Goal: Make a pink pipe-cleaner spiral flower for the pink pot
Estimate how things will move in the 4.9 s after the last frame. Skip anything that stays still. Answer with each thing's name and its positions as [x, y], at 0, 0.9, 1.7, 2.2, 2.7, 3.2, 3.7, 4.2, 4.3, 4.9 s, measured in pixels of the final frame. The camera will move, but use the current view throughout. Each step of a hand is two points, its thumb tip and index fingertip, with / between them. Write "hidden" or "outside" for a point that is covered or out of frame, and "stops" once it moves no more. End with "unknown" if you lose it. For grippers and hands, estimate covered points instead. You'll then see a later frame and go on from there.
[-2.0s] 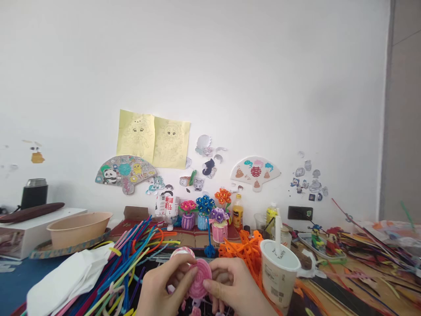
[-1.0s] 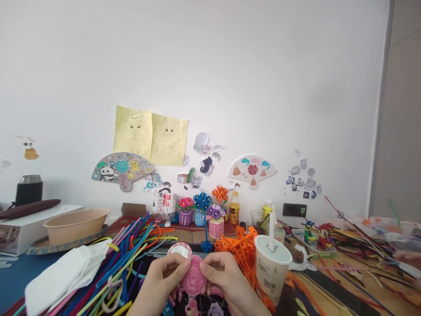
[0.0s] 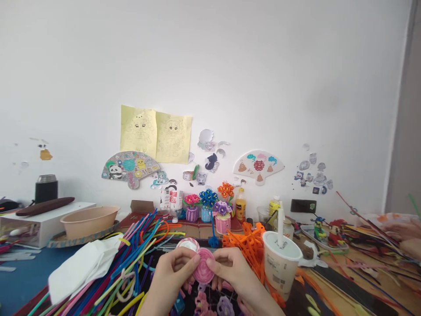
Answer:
pink pipe-cleaner spiral: [204, 266] [219, 245] [202, 258] [200, 259] [209, 251] [201, 272] [203, 275] [203, 277] [204, 275] [173, 241]
pink and white pipe-cleaner pot: [187, 251] [187, 251] [187, 251] [187, 251] [187, 251] [187, 251] [187, 251] [187, 251] [187, 251] [184, 261]
left hand: [202, 258]/[198, 265] [185, 243]/[186, 253] [203, 256]/[198, 272] [198, 254]/[196, 265] [185, 245]/[184, 246] [202, 261]/[202, 254] [204, 264]/[205, 264] [206, 264]/[205, 266] [205, 263]/[206, 260] [169, 237]/[163, 233]
right hand: [207, 261]/[204, 272] [220, 247]/[215, 245] [208, 252]/[206, 263] [206, 257]/[204, 268] [214, 247]/[212, 257] [204, 260]/[201, 269] [205, 259]/[205, 268] [206, 258]/[206, 268] [208, 255]/[207, 266] [192, 271]/[197, 239]

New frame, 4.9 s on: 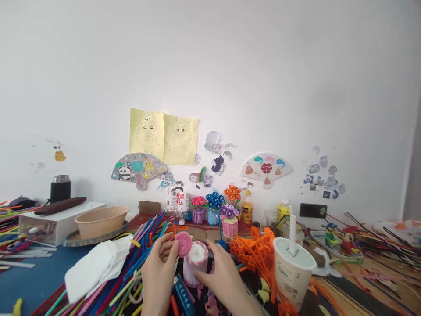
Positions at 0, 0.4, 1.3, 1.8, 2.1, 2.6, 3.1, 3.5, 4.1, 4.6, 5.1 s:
pink pipe-cleaner spiral: [183, 244] [185, 245] [195, 258] [196, 255] [195, 259] [185, 250] [241, 233] [235, 235] [223, 248] [227, 243] [230, 246]
pink and white pipe-cleaner pot: [195, 264] [196, 256] [196, 265] [195, 261] [197, 265] [195, 266] [198, 258] stops
long pink pipe cleaner: hidden hidden hidden hidden hidden hidden hidden hidden [145, 217] [190, 172] [174, 241]
left hand: [180, 240]/[173, 235] [184, 240]/[180, 240] [188, 249]/[192, 247] [187, 246]/[187, 248] [189, 256]/[187, 259] [184, 244]/[178, 252] [179, 219]/[175, 221] [154, 222]/[147, 225] [159, 203]/[155, 206] [195, 173]/[193, 175] [213, 236]/[216, 242]
right hand: [202, 273]/[206, 241] [197, 269]/[198, 240] [192, 273]/[198, 245] [193, 270]/[200, 247] [192, 272]/[199, 248] [195, 265]/[206, 237] [243, 225]/[238, 227] [238, 224]/[233, 229] [223, 234]/[219, 241] [229, 229]/[223, 237] [230, 232]/[224, 236]

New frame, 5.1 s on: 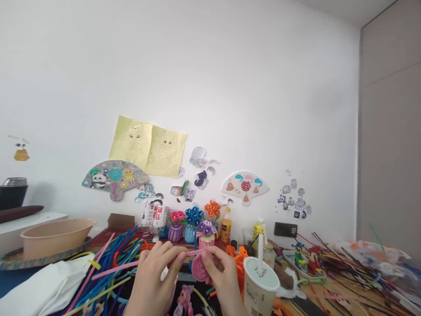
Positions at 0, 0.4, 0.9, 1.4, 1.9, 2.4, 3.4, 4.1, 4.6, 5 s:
pink pipe-cleaner spiral: [201, 268] [197, 268] [192, 266] [190, 271] [192, 280] [193, 281] [195, 287] [194, 293] [194, 298] [195, 299]
long pink pipe cleaner: [141, 262] [133, 271] [125, 274] [125, 273] [124, 272] [121, 278] [121, 288] [122, 295] stops
left hand: [184, 256]/[187, 263] [178, 259]/[177, 263] [177, 259]/[176, 267] [180, 263]/[177, 270] [186, 267]/[184, 267] [185, 267]/[185, 272] [184, 268]/[188, 272] [179, 270]/[185, 271] [180, 272]/[186, 271] [174, 276]/[184, 273]
right hand: [202, 252]/[196, 256] [201, 255]/[199, 257] [195, 262]/[194, 263] [192, 266]/[192, 267] [193, 266]/[191, 272] [194, 268]/[188, 270] [196, 270]/[198, 288] [196, 269]/[199, 284] [194, 268]/[198, 286] [191, 268]/[197, 287]

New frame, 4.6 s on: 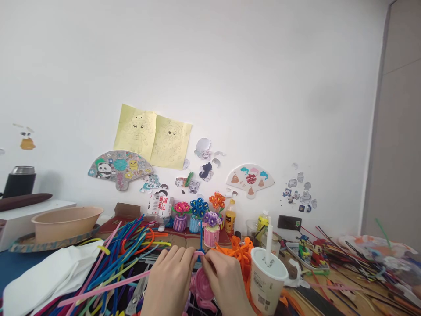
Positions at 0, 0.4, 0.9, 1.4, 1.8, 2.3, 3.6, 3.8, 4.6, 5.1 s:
pink pipe-cleaner spiral: [203, 284] [204, 285] [204, 291] [208, 295] [209, 294] [208, 294] [221, 291] [240, 296] [250, 301] [252, 299]
long pink pipe cleaner: [133, 279] [133, 280] [134, 284] [133, 281] [137, 289] [138, 303] [199, 252] [143, 280] [149, 274] [155, 261]
left hand: [188, 259]/[194, 258] [182, 262]/[192, 260] [183, 260]/[193, 257] [183, 260]/[189, 259] [189, 255]/[189, 263] [188, 259]/[188, 265] [187, 260]/[191, 252] [199, 264]/[199, 266] [198, 271]/[206, 267] [193, 268]/[206, 267]
right hand: [203, 256]/[206, 273] [200, 255]/[205, 273] [199, 256]/[203, 274] [195, 257]/[198, 266] [203, 256]/[200, 267] [207, 258]/[199, 259] [209, 248]/[206, 253] [214, 261]/[213, 274] [219, 273]/[213, 283] [222, 269]/[216, 285]

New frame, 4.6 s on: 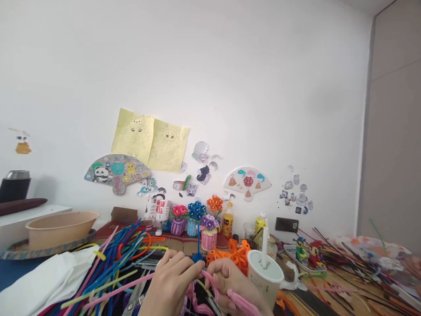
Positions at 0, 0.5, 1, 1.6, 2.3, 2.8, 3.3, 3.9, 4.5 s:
pink pipe-cleaner spiral: [245, 304] [247, 301] [246, 301] [244, 301] [245, 299] [242, 301] [238, 303] stops
long pink pipe cleaner: [145, 278] [151, 265] [146, 271] [148, 269] [150, 269] [150, 273] [149, 275] [150, 270] [151, 264]
left hand: [195, 274]/[203, 271] [190, 272]/[203, 271] [189, 268]/[200, 268] [191, 269]/[201, 267] [192, 271]/[202, 271] [193, 268]/[205, 262] [197, 268]/[207, 259] [194, 269]/[207, 259] [194, 267]/[208, 255]

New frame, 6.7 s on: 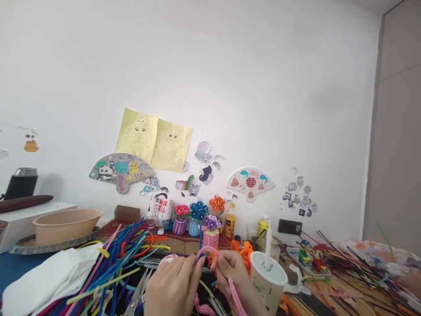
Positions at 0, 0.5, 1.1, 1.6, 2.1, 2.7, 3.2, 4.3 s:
pink pipe-cleaner spiral: [237, 298] [250, 298] [221, 277] [226, 269] [212, 249] [209, 251] [208, 263] [207, 263]
long pink pipe cleaner: [208, 249] [213, 249] [215, 244] [222, 250] [201, 240] [197, 249] [199, 259] [201, 251]
left hand: [198, 264]/[197, 269] [203, 259]/[204, 263] [211, 259]/[202, 273] [224, 271]/[222, 275] [204, 257]/[200, 244] [200, 256]/[198, 240] [197, 256]/[199, 256] [191, 258]/[195, 249]
right hand: [219, 255]/[212, 274] [222, 248]/[221, 243] [233, 241]/[228, 244] [240, 238]/[232, 242] [215, 243]/[212, 243] [214, 242]/[210, 247] [210, 247]/[203, 249] [213, 262]/[204, 252]

